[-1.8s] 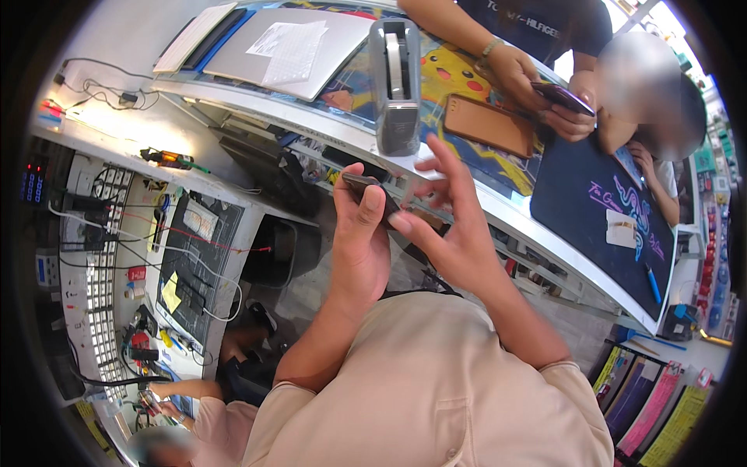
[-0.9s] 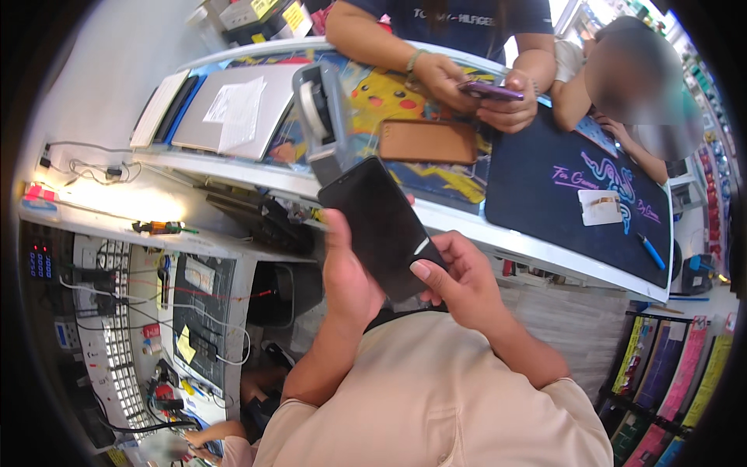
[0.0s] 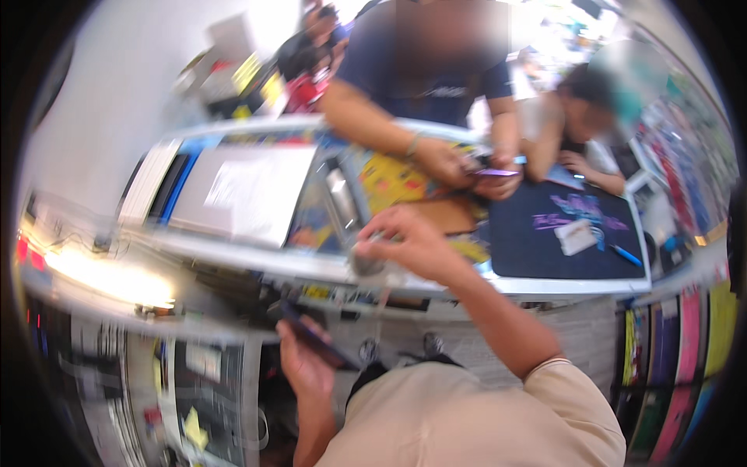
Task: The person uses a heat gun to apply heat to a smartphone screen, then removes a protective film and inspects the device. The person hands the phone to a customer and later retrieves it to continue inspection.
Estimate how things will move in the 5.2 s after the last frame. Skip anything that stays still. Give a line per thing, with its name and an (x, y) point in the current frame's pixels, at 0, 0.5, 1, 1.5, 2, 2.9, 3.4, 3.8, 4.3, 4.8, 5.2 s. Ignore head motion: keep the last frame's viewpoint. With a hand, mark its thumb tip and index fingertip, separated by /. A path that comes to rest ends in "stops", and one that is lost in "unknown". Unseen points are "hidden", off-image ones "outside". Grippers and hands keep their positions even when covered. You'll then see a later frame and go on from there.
black smartphone: (317, 340) (311, 302) (321, 294) (318, 302) (316, 303) (306, 300) (326, 303) (349, 302) (364, 303) (395, 314) (485, 284)
strip of clear tape: (381, 284) (383, 250) (403, 277) (346, 318) (332, 320) (333, 316) hidden hidden hidden hidden hidden
left hand: (279, 327)/(295, 318) (280, 282)/(299, 278) (289, 277)/(309, 260) (288, 290)/(304, 273) (285, 292)/(302, 274) (269, 289)/(296, 276) (299, 284)/(327, 284) (317, 272)/(341, 270) (335, 276)/(363, 277) (372, 280)/(393, 285) (475, 271)/(474, 260)
right hand: (364, 252)/(366, 242) (365, 252)/(373, 256) (394, 270)/(395, 272) (342, 302)/(347, 311) (339, 303)/(347, 312) (339, 308)/(363, 321) (324, 299)/(335, 285) (353, 304)/(367, 281) (375, 354)/(383, 305) (417, 327)/(419, 314) (502, 310)/(502, 293)

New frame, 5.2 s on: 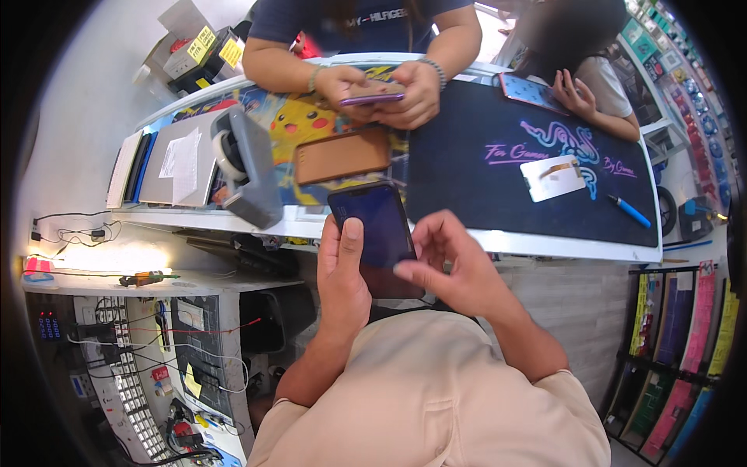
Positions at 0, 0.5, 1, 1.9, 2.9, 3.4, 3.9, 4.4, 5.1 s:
black smartphone: (377, 237) (459, 207) (424, 192) (454, 183) (455, 179) (447, 174) (464, 162) (466, 165) (484, 180)
left hand: (349, 222)/(365, 207) (415, 185)/(450, 165) (349, 152)/(423, 119) (397, 115)/(437, 112) (410, 117)/(434, 107) (423, 118)/(440, 114) (446, 95)/(461, 110) (447, 97)/(461, 109) (463, 120)/(473, 120)
right hand: (404, 273)/(414, 248) (504, 238)/(482, 230) (495, 230)/(461, 223) (484, 257)/(488, 221) (493, 252)/(492, 236) (488, 244)/(484, 229) (496, 225)/(495, 210) (496, 230)/(494, 217) (498, 209)/(496, 202)

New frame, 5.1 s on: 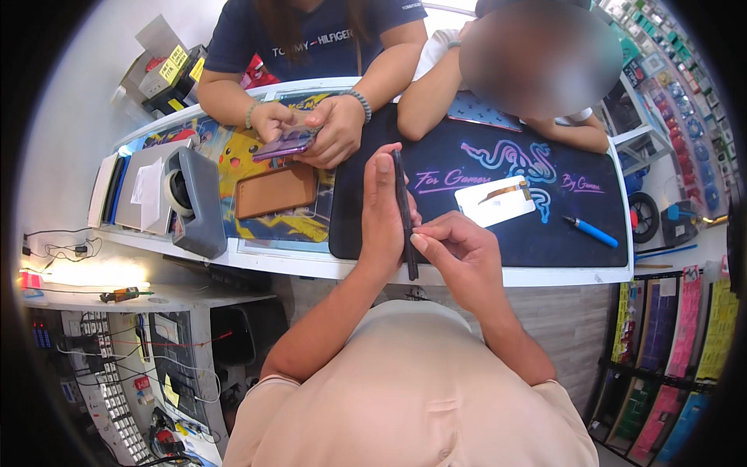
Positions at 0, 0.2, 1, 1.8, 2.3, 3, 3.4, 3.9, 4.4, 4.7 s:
black smartphone: (405, 214) (399, 210) (433, 190) (412, 205) (412, 215) (417, 214) (423, 210) (428, 219) (425, 208) (421, 215)
left hand: (376, 155)/(399, 149) (361, 152)/(385, 140) (400, 251)/(403, 207) (382, 202)/(371, 147) (371, 187)/(370, 162) (355, 185)/(359, 170) (355, 192)/(364, 178) (360, 214)/(361, 211) (372, 206)/(375, 193) (369, 207)/(367, 193)
right hand: (419, 244)/(417, 237) (421, 228)/(413, 215) (434, 193)/(428, 178) (406, 211)/(408, 182) (405, 210)/(404, 190) (412, 196)/(406, 194) (412, 205)/(411, 192) (418, 224)/(430, 206) (406, 218)/(423, 194) (559, 146)/(556, 135)

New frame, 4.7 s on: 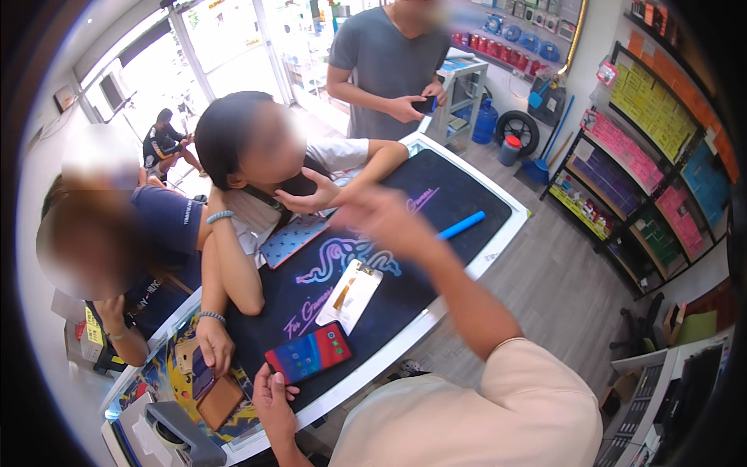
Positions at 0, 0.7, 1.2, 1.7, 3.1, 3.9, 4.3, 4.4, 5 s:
blue smartphone: (425, 105) (436, 115) (477, 137) (441, 185) (250, 421) outside outside outside hidden
left hand: (277, 373)/(272, 361) (267, 373)/(267, 370) (259, 374)/(263, 372) (261, 383)/(259, 374) (249, 398)/(260, 406) outside outside unknown
right hand: (349, 221)/(347, 208) (438, 120)/(433, 104) (463, 159)/(455, 135) (438, 220)/(424, 201) (365, 344)/(349, 344) (347, 389)/(332, 394) (292, 462)/(277, 462) outside outside

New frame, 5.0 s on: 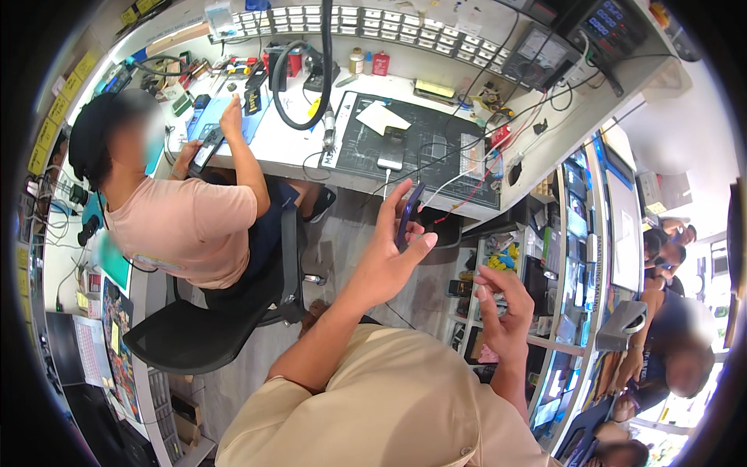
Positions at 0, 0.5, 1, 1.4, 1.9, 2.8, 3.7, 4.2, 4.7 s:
blue smartphone: (409, 217) (433, 249) (490, 241) (511, 244) (506, 247) (416, 212) (298, 175) (297, 165) (293, 167)
left hand: (437, 240)/(414, 191) (417, 216)/(425, 201) (485, 236)/(478, 216) (508, 250)/(501, 218) (511, 241)/(500, 220) (404, 179)/(419, 181) (274, 168)/(295, 153) (270, 164)/(292, 146) (260, 171)/(289, 150)
right hand: (483, 292)/(484, 271) (509, 293)/(510, 277) (539, 297)/(540, 283) (545, 303)/(545, 291) (553, 297)/(552, 288) (605, 246)/(608, 241) (600, 243)/(611, 234) stops

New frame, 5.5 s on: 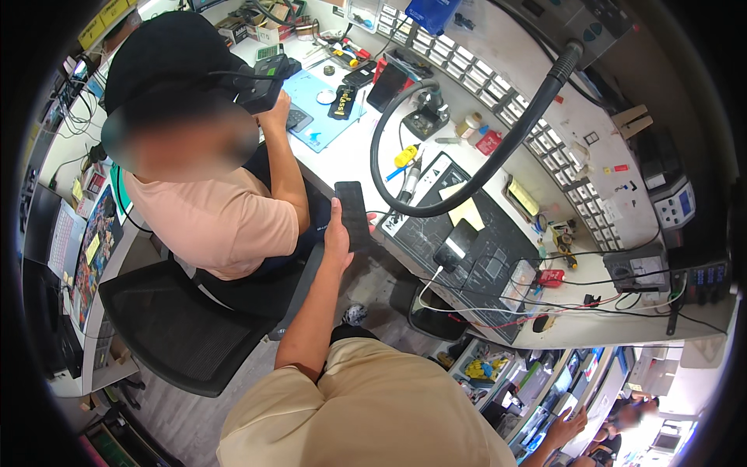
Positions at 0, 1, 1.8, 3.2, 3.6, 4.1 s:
blue smartphone: (353, 216) (343, 218) (348, 222) (346, 230) (344, 224) (350, 220)

